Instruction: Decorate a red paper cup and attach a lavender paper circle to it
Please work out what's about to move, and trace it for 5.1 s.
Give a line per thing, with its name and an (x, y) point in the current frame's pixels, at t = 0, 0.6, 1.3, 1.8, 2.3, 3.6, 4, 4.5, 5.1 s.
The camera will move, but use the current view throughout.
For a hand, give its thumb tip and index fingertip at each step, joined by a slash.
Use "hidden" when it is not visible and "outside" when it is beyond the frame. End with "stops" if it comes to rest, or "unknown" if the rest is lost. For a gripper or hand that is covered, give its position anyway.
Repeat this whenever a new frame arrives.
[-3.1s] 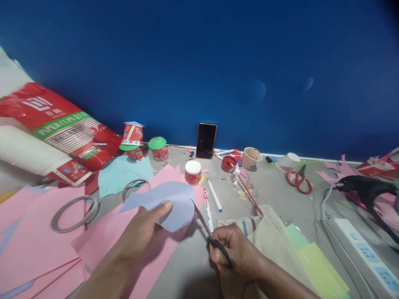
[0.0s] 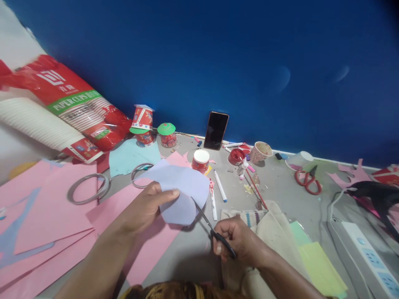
lavender paper circle: (180, 207) (178, 212) (181, 214) (183, 214) (180, 216) (177, 218) (177, 219) (177, 222) (176, 226)
lavender paper sheet: (181, 178) (182, 182) (194, 181) (197, 176) (196, 181) (196, 183) (196, 183) (197, 187) (198, 190)
left hand: (183, 190)/(184, 205) (184, 197)/(182, 210) (188, 198)/(184, 204) (193, 201)/(190, 206) (192, 203)/(188, 204) (190, 209)/(184, 215) (189, 211)/(184, 217) (189, 213)/(185, 220) (186, 218)/(180, 225)
right hand: (206, 253)/(217, 251) (211, 256)/(220, 252) (205, 251)/(218, 249) (205, 250)/(217, 249) (204, 254)/(217, 251) (207, 257)/(217, 253) (205, 257)/(216, 254) (205, 257)/(220, 255) (211, 258)/(221, 259)

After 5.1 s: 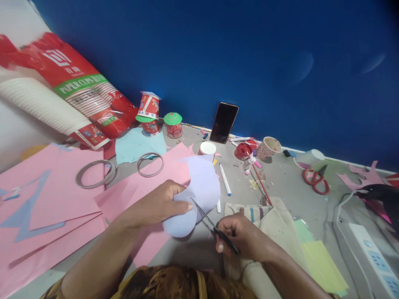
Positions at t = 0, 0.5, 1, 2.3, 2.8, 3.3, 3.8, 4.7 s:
black-handled scissors: (216, 229) (216, 230) (217, 218) (215, 221) (215, 222) stops
lavender paper circle: (181, 215) (180, 219) (190, 195) (188, 201) (187, 203) (187, 205) (187, 205) (183, 209)
lavender paper sheet: (203, 182) (206, 186) (213, 180) (209, 191) (196, 218) (194, 225) (193, 224) (193, 227)
left hand: (191, 208)/(184, 214) (191, 214)/(189, 217) (198, 184)/(191, 199) (200, 188)/(192, 200) (200, 191)/(193, 201) (200, 193)/(189, 205) (200, 192)/(188, 202) (199, 200)/(187, 208)
right hand: (214, 248)/(224, 250) (213, 248)/(222, 251) (209, 237)/(220, 237) (208, 243)/(216, 240) (210, 243)/(215, 240) (209, 243)/(216, 241) (212, 244)/(217, 242) (209, 246)/(217, 244)

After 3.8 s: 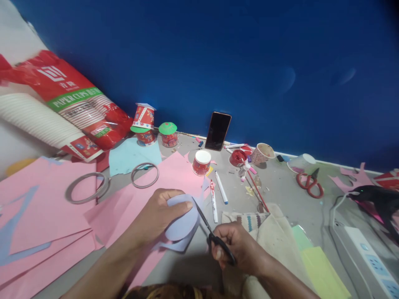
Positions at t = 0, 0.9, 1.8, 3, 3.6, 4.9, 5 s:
black-handled scissors: (212, 235) (212, 238) (211, 241) (212, 243) (219, 225) (232, 202) (233, 200)
lavender paper circle: (182, 217) (179, 221) (175, 230) (173, 232) (171, 219) (196, 202) (196, 199)
lavender paper sheet: (189, 238) (189, 241) (193, 245) (194, 245) (189, 238) stops
left hand: (195, 203)/(183, 214) (195, 211)/(182, 221) (191, 221)/(177, 227) (190, 222)/(176, 232) (184, 195)/(168, 218) (199, 203)/(196, 218) (197, 200)/(194, 214)
right hand: (209, 259)/(215, 255) (206, 261)/(215, 258) (202, 265)/(216, 260) (205, 264)/(217, 263) (213, 253)/(221, 248) (227, 208)/(231, 205) (236, 209)/(237, 203)

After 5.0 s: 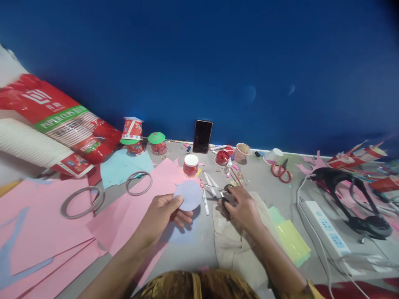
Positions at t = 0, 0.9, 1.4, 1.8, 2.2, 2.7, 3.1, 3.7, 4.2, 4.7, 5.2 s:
black-handled scissors: (221, 194) (223, 202) (226, 202) stops
lavender paper circle: (188, 196) (187, 193) (198, 200) (198, 204) (199, 204) (199, 203) (199, 204) (197, 207) (198, 212) (198, 212) (196, 209)
left hand: (189, 196)/(188, 209) (185, 194)/(189, 202) (196, 203)/(198, 200) (200, 208)/(197, 201) (202, 208)/(200, 205) (202, 208)/(198, 205) (202, 209)/(199, 207) (202, 213)/(198, 205) (198, 216)/(199, 208) (198, 217)/(198, 208) (198, 216)/(198, 204)
right hand: (223, 200)/(224, 195) (232, 209)/(232, 209) (206, 204)/(200, 205) (200, 208)/(203, 210) (201, 208)/(203, 195) (200, 208)/(201, 195) (200, 209)/(201, 195) (201, 213)/(199, 196) (203, 219)/(197, 195) (202, 220)/(195, 196) (201, 216)/(195, 197)

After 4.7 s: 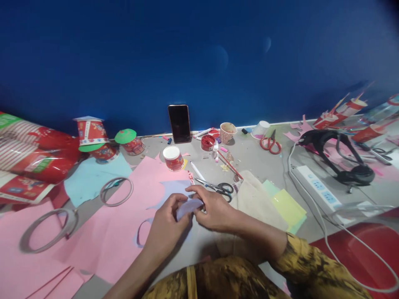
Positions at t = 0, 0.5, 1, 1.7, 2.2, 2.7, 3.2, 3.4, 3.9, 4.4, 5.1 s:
black-handled scissors: (216, 188) (216, 188) (216, 188) (216, 188) (214, 189) (213, 189) (202, 185) (199, 205) (197, 208) stops
lavender paper circle: (189, 208) (187, 205) (191, 186) (177, 187) (165, 179) (161, 177) (157, 182) (157, 183) (167, 190) stops
left hand: (189, 213)/(188, 203) (189, 212)/(188, 199) (180, 199)/(177, 186) (179, 191)/(173, 183) (166, 181)/(158, 184) (163, 179)/(154, 185) (155, 183)/(147, 190) (155, 186)/(146, 191) (164, 192)/(154, 199) (166, 191)/(154, 200) (165, 190)/(166, 193)
right hand: (196, 214)/(184, 191) (194, 210)/(183, 192) (199, 190)/(192, 173) (211, 174)/(203, 164) (228, 192)/(226, 187) (225, 198)/(224, 195) (196, 200)/(205, 200) (189, 230)/(203, 220) (188, 237)/(203, 223) (186, 235)/(201, 225) (188, 233)/(201, 227)

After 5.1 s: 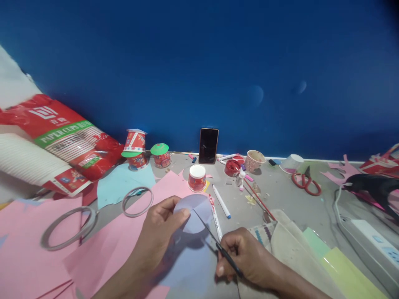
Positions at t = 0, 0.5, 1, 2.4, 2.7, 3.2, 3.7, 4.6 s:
black-handled scissors: (219, 244) (219, 245) (219, 248) (220, 252) (221, 245) (250, 213) (255, 216) (262, 230)
lavender paper circle: (193, 213) (193, 214) (193, 215) (193, 219) (186, 208) (188, 202) (192, 198) (200, 211)
left hand: (191, 208)/(189, 213) (195, 209)/(194, 209) (197, 212)/(193, 224) (197, 219)/(189, 230) (190, 208)/(184, 218) (194, 210)/(190, 212) (202, 211)/(194, 210) (209, 213)/(207, 209)
right hand: (207, 277)/(221, 273) (205, 278)/(222, 274) (204, 283)/(226, 277) (206, 291)/(235, 272) (210, 284)/(233, 268) (252, 222)/(257, 223) (258, 222)/(261, 216) (206, 217)/(214, 217)

